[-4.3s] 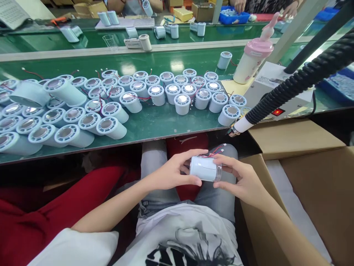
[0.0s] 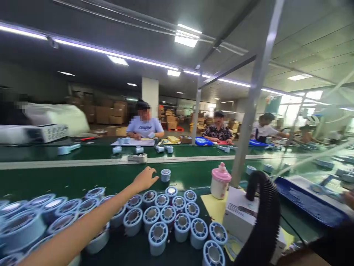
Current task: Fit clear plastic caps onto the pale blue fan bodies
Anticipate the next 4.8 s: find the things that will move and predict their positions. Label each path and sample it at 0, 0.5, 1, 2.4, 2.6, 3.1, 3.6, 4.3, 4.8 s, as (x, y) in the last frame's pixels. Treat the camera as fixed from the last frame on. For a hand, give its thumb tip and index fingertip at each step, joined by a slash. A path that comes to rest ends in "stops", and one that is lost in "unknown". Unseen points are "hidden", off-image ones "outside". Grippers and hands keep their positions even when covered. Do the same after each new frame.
pale blue fan body: (158, 238) (158, 238) outside outside outside outside outside outside outside
left hand: (159, 178)/(156, 174) (173, 257)/(163, 231) outside outside unknown

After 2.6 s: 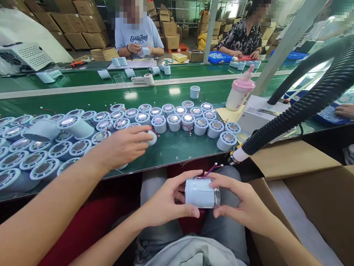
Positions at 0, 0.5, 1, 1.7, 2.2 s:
pale blue fan body: (200, 193) (201, 197) (202, 200) stops
clear plastic cap: (215, 196) (216, 198) (217, 202) stops
left hand: (203, 215)/(202, 173) (204, 226)/(206, 178) (203, 232)/(206, 181) (200, 231)/(209, 188) (204, 221)/(205, 179)
right hand: (212, 210)/(208, 188) (215, 211)/(209, 186) (217, 194)/(211, 189) (215, 178)/(204, 194) (215, 211)/(206, 195)

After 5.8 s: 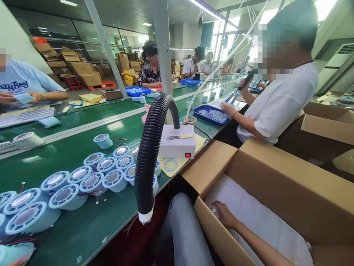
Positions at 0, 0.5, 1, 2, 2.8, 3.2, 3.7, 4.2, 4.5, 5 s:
pale blue fan body: (33, 219) outside outside outside outside outside outside outside outside outside

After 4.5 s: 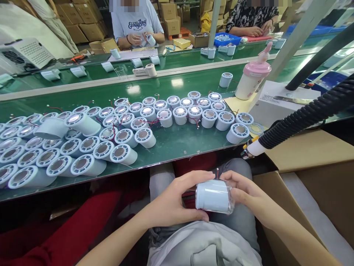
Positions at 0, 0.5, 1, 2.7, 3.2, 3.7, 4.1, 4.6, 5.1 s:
pale blue fan body: (212, 197) (213, 198) (211, 195) (220, 78) stops
pale blue fan body: (145, 137) (145, 137) (145, 137) (145, 137) (135, 143) (175, 186) (198, 187) (207, 181) (210, 183)
clear plastic cap: hidden hidden hidden hidden hidden (212, 180) (216, 180) (218, 183) (223, 186)
left hand: (209, 224)/(215, 176) (209, 229)/(217, 179) (213, 219)/(214, 180) (175, 83)/(170, 80) (148, 148)/(141, 137) (177, 165)/(183, 177) (206, 190)/(205, 183) (210, 203)/(213, 171) (213, 208)/(213, 167)
right hand: (227, 188)/(220, 185) (224, 175)/(218, 195) (222, 184)/(215, 191) unknown

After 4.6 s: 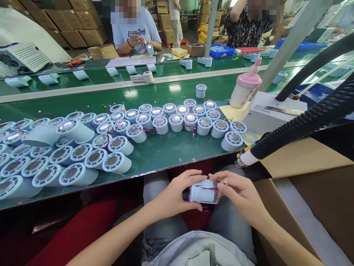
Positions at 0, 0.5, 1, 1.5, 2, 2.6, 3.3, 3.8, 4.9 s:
pale blue fan body: (202, 192) (205, 195) (206, 197) (207, 198) (225, 171) (221, 174) (222, 196) (219, 193) (175, 179)
clear plastic cap: (213, 194) (218, 197) (220, 198) (221, 201) (233, 182) (228, 181) (235, 202) (231, 199) (211, 169)
left hand: (205, 215)/(208, 181) (208, 221)/(209, 177) (208, 226)/(211, 179) (206, 228)/(209, 178) (227, 178)/(224, 158) (218, 187)/(216, 163) (215, 226)/(226, 178) (218, 209)/(220, 174) (174, 166)/(177, 168)
right hand: (217, 182)/(219, 199) (217, 208)/(213, 189) (220, 202)/(213, 186) (220, 184)/(213, 187) (235, 171)/(224, 173) (236, 169)/(224, 172) (231, 220)/(228, 191) (229, 210)/(223, 187) (217, 161)/(208, 169)

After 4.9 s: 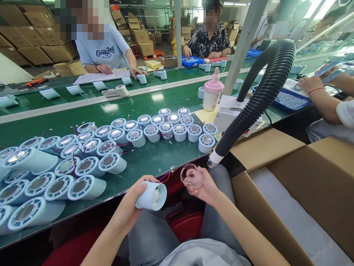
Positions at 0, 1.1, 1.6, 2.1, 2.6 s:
pale blue fan body: (151, 196) (183, 203) (183, 205) (185, 213) (184, 215)
clear plastic cap: (191, 177) (195, 205) (196, 206) (198, 212) (197, 214)
left hand: (150, 182)/(155, 183) (190, 225)/(190, 187) (185, 223)/(186, 188) (185, 249)/(190, 195) (182, 252)/(188, 197)
right hand: (195, 167)/(189, 177) (194, 194)/(197, 204) (196, 219)/(189, 202) (198, 229)/(193, 199) (196, 214)/(194, 200)

